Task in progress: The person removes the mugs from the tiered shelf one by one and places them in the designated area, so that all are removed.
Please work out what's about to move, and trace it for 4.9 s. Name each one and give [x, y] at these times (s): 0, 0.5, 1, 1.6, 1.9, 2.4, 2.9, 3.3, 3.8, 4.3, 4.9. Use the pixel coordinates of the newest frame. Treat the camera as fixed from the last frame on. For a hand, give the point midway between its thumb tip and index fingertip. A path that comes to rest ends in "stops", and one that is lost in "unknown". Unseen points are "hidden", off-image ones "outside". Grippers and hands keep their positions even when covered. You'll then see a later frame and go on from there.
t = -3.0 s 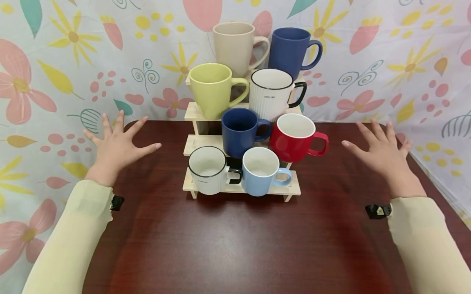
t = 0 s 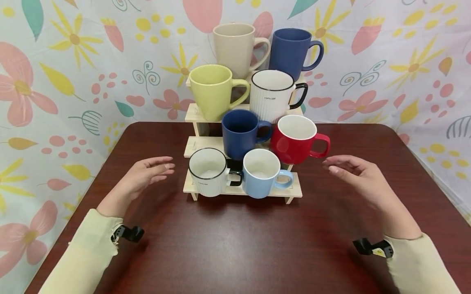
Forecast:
left hand: [178, 162] [184, 167] [188, 172] [192, 176] [194, 177] stops
right hand: [336, 166] [324, 169] [310, 173] [302, 175] [299, 176] [293, 177] [292, 177] [293, 180] [292, 182] [293, 186] [294, 188]

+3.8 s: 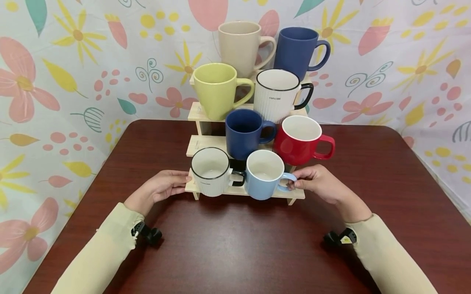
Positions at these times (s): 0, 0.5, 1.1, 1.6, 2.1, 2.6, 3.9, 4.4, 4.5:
light blue mug: [265, 175] [266, 177] [266, 177] [270, 180] [278, 183] [290, 184] [341, 186] [355, 176] [357, 175]
right hand: [296, 183] [297, 188] [297, 189] [302, 197] [309, 200] [324, 204] [379, 208] [391, 200] [392, 198]

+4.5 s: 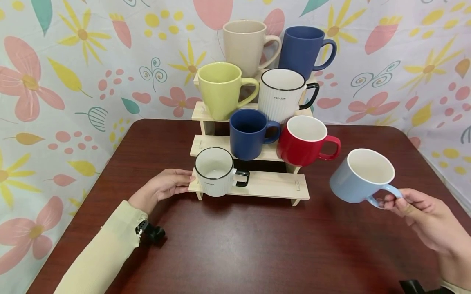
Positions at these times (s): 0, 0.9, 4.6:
light blue mug: [363, 176] [378, 160] [401, 140]
right hand: [399, 200] [408, 180] [416, 151]

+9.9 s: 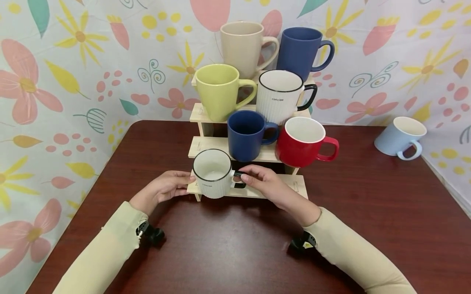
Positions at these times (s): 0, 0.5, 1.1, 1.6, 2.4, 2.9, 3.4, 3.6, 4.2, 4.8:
small white ribbed mug with black rim and handle: [213, 173] [213, 174] [214, 174] [216, 179] [236, 187] [270, 188] [298, 185] [317, 177] [360, 163] [382, 150]
right hand: [246, 177] [247, 181] [248, 186] [249, 191] [276, 202] [312, 207] [348, 203] [370, 197] [415, 188] [427, 177]

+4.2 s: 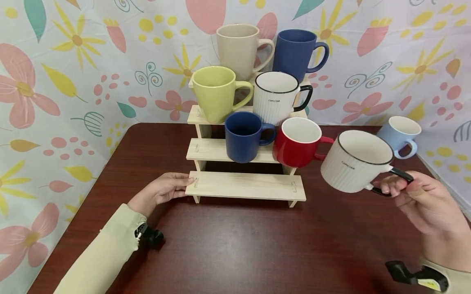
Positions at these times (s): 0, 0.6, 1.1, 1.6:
small white ribbed mug with black rim and handle: [356, 162] [377, 149] [371, 147] [368, 146]
right hand: [410, 186] [421, 175] [405, 162] [397, 156]

